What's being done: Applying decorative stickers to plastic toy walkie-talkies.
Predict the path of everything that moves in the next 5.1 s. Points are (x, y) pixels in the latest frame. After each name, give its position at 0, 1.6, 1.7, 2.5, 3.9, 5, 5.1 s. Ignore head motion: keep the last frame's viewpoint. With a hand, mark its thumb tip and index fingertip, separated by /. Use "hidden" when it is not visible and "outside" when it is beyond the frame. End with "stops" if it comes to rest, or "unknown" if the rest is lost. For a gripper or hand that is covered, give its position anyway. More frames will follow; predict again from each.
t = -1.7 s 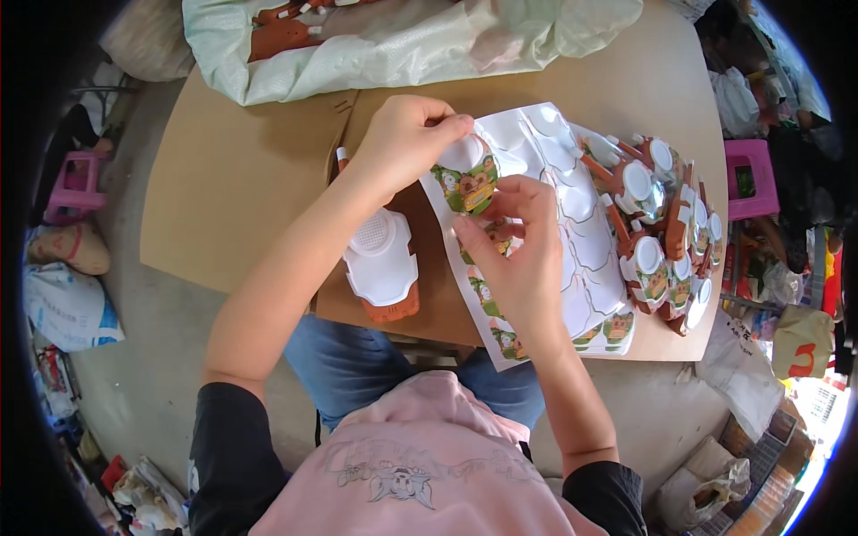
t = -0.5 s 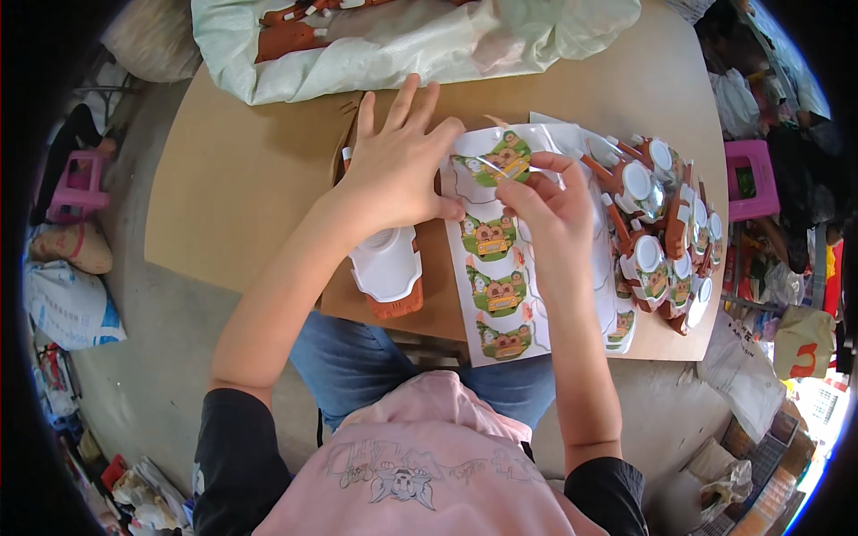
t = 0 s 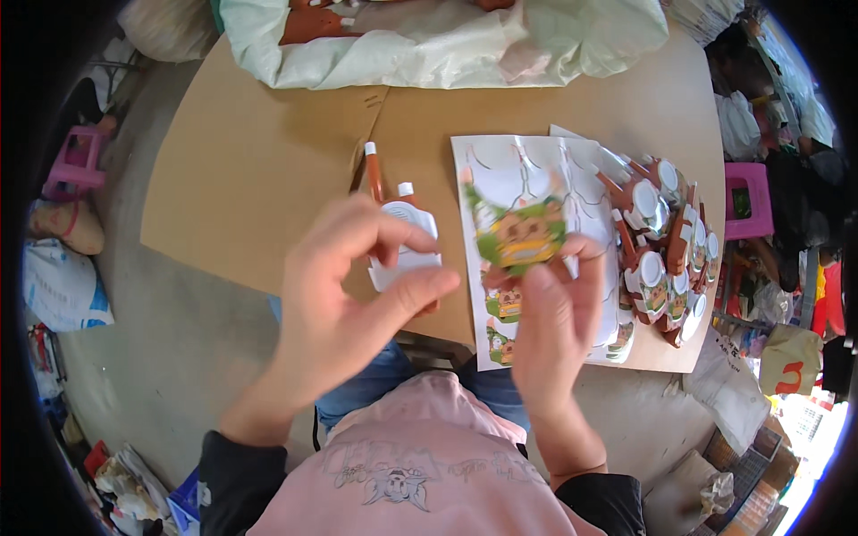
green cartoon bear sticker: (520, 233) (411, 278) stops
left hand: (445, 271)/(422, 249) (384, 277)/(371, 289) stops
right hand: (539, 273)/(556, 242) (440, 274)/(449, 277) (440, 274)/(449, 277) stops

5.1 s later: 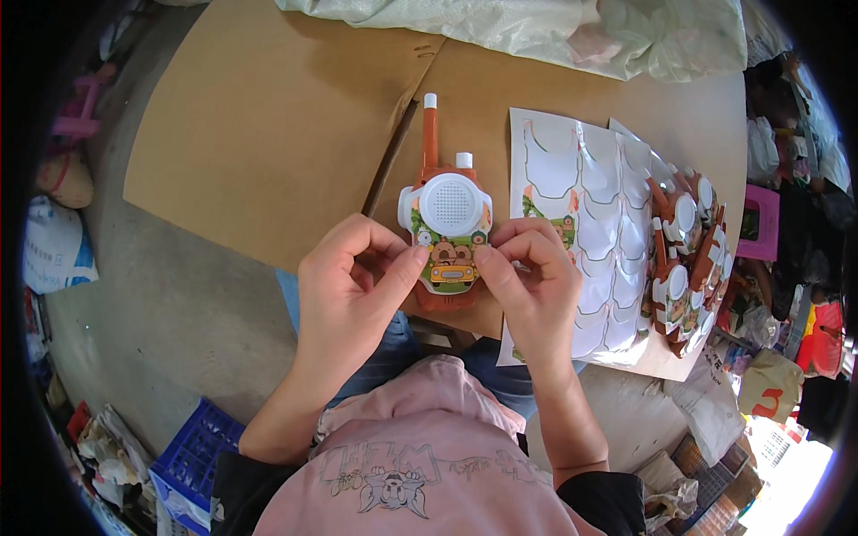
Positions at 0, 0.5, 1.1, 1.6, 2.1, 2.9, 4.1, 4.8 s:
brown and white toy walkie-talkie: (448, 230) (448, 226) (450, 222) (453, 220) (447, 217) (441, 223) (487, 301) (529, 280)
green cartoon bear sticker: (450, 261) (451, 259) (453, 253) (455, 252) (452, 246) (446, 257) (485, 333) (523, 316)
right hand: (479, 252)/(492, 264) (480, 247)/(493, 260) (479, 243)/(494, 256) (484, 238)/(491, 259) (452, 264)/(504, 204) (465, 230)/(470, 176) (550, 281)/(525, 271) (587, 271)/(560, 243)

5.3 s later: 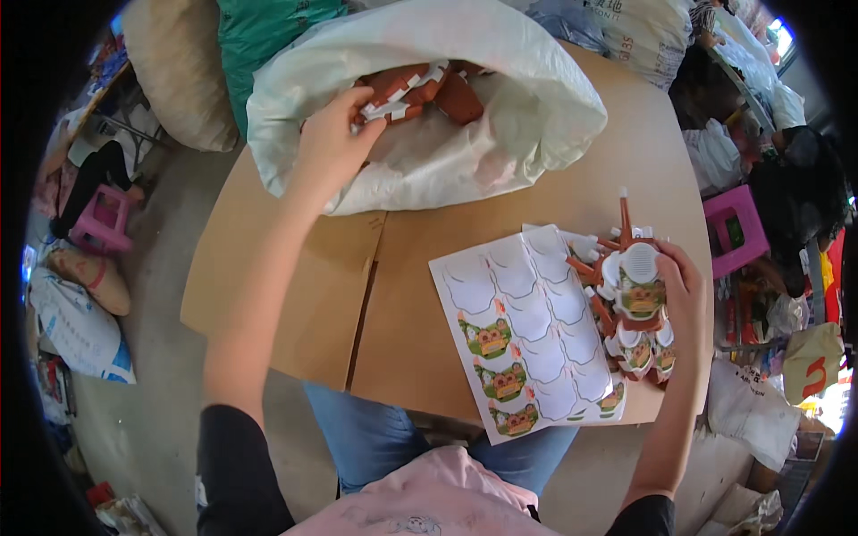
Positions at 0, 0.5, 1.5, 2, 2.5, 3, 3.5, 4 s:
brown and white toy walkie-talkie: (639, 281) (639, 257) (639, 257) (639, 257) (639, 257) (639, 257) (643, 222) (638, 191)
green cartoon bear sticker: (642, 299) hidden hidden (647, 273) (647, 273) (647, 273) hidden hidden
mostly used sticker sheet: (526, 335) (526, 335) (526, 335) (526, 335) (526, 335) (526, 335) (526, 335) (520, 318)
brown and white toy walkie-talkie: (399, 88) (395, 82) (395, 95) (339, 242) (344, 237) stops
brown and white toy walkie-talkie: hidden hidden (379, 153) (334, 300) (329, 310) stops
brown and white toy walkie-talkie: hidden hidden hidden (412, 289) (415, 278) (403, 340) (413, 351) (413, 351)
brown and white toy walkie-talkie: hidden hidden (457, 132) (479, 224) (484, 261) (463, 331) (453, 336) (453, 336)
stickered toy walkie-talkie: hidden hidden hidden (631, 338) (631, 338) (631, 338) (630, 289) (634, 253)
pile of stickered toy walkie-talkies: (641, 342) (641, 342) (641, 342) (641, 342) (641, 342) (641, 342) (678, 314) (683, 301)
left hand: (382, 132)/(364, 89) (364, 129)/(364, 80) (366, 136)/(367, 100) (317, 277)/(322, 246) (456, 328)/(445, 270) (359, 359)/(341, 291) (380, 360)/(380, 328) (499, 432)/(535, 413)
right hand: (656, 258)/(647, 248) (509, 167)/(504, 137) (452, 170)/(467, 107) (485, 244)/(491, 225) (482, 292)/(496, 248) (475, 364)/(497, 322) (602, 275)/(619, 240) (676, 313)/(718, 292)

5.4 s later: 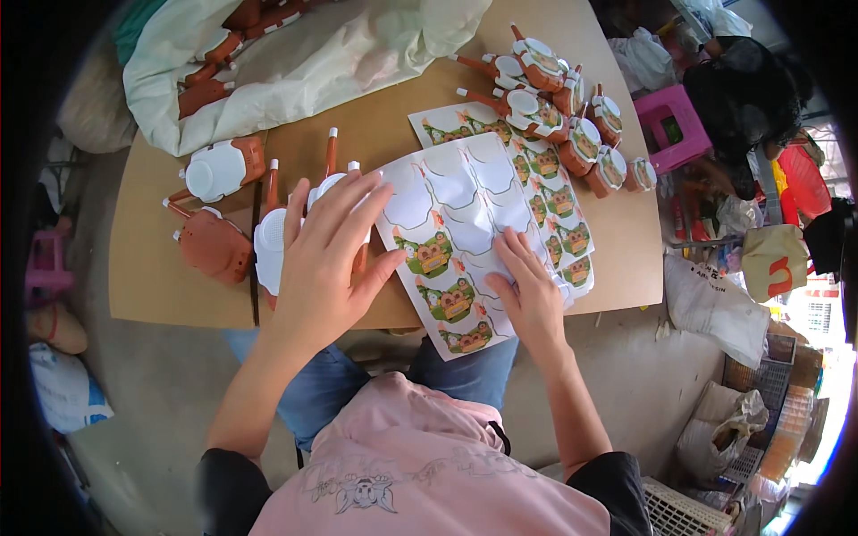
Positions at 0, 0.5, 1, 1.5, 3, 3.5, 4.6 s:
mostly used sticker sheet: (463, 241) (474, 240) (439, 243) (440, 233) (399, 276) (529, 249) (516, 228)
stack of full sticker sheets: (539, 194) (544, 175) (409, 125) (398, 170) stops
left hand: (394, 253)/(390, 203) (411, 283)/(397, 250) (328, 329)/(326, 295) (306, 313)/(307, 286) (418, 343)/(371, 222) (460, 266)/(488, 216) (446, 265)/(476, 216)
right hand: (485, 284)/(503, 240) (551, 225)/(576, 205) (531, 233)/(539, 212) (513, 223)/(529, 186) (469, 287)/(450, 263) (515, 246)/(518, 220) (480, 268)/(497, 229)

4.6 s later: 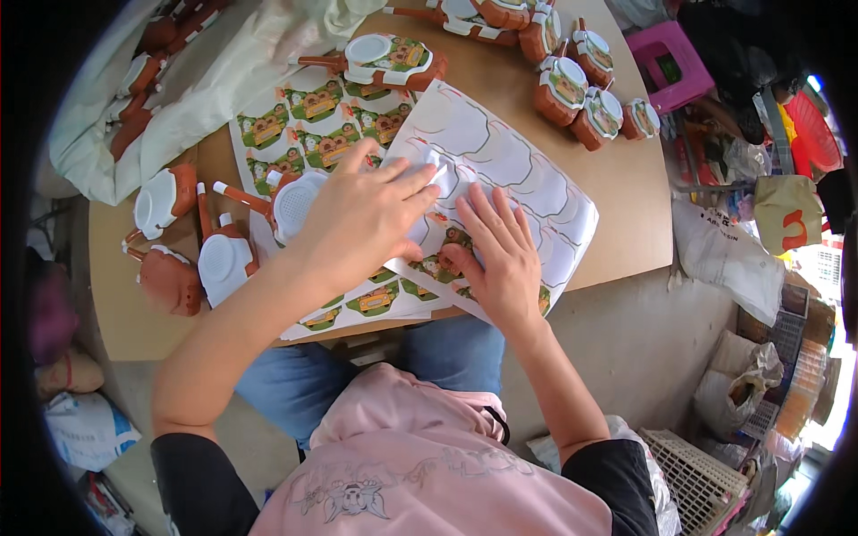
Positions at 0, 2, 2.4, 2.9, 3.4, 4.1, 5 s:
mostly used sticker sheet: (489, 194) (497, 203) (492, 215) (459, 227) (457, 266) (407, 239) (384, 221)
brown and white toy walkie-talkie: (303, 209) (303, 209) (303, 209) (303, 209) (303, 209) (317, 250) (289, 237)
green cartoon bear sticker: (324, 244) (324, 244) (451, 271) (411, 289) (431, 211) (403, 89) (298, 252)
left hand: (407, 252)/(434, 191) (427, 249)/(426, 181) (428, 270)/(433, 192) (429, 297)/(411, 201) (403, 311)/(417, 192) (278, 244)/(340, 216) (291, 308)/(249, 282)
right hand: (449, 248)/(462, 201) (482, 254)/(471, 223) (466, 271)/(464, 243) (448, 280)/(456, 268) (491, 241)/(504, 199) (385, 214)/(424, 130) (357, 233)/(359, 223)

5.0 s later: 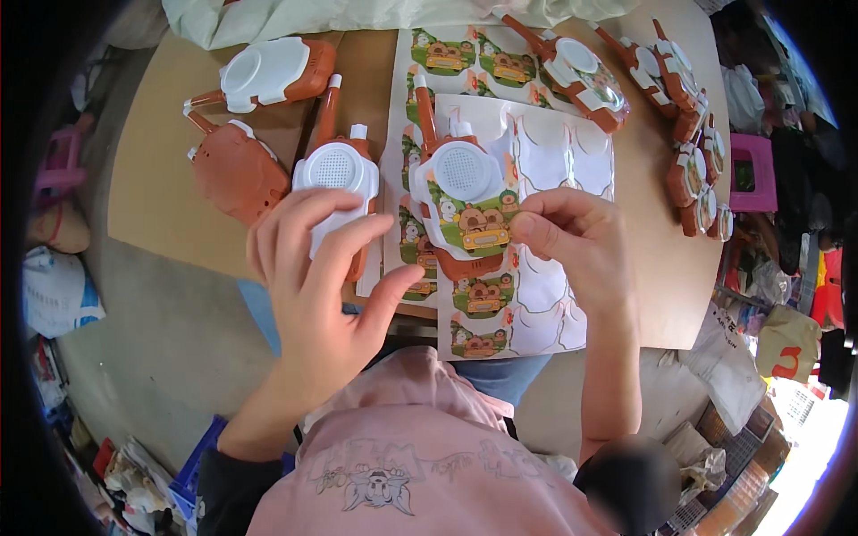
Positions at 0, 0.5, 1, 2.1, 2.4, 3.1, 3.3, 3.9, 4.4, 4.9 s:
brown and white toy walkie-talkie: (461, 198) (461, 198) (461, 198) (460, 197) (461, 197) (461, 197) (461, 198) (460, 202) (447, 210) (447, 210)
green cartoon bear sticker: (479, 221) (488, 222) (475, 268) (464, 231) (464, 231) (466, 231) (466, 231) (469, 233) (465, 265) (455, 254)
left hand: (409, 269)/(379, 221) (436, 211)/(408, 207) (432, 265)/(418, 271) (427, 226)/(409, 232) (426, 225)/(408, 231) (427, 226)/(409, 230) (428, 227)/(410, 231) (432, 238)/(411, 240) (420, 274)/(407, 268) (408, 252)/(394, 255)
right hand: (512, 223)/(510, 211) (535, 222)/(531, 208) (513, 265)/(515, 256) (493, 218)/(503, 216) unknown

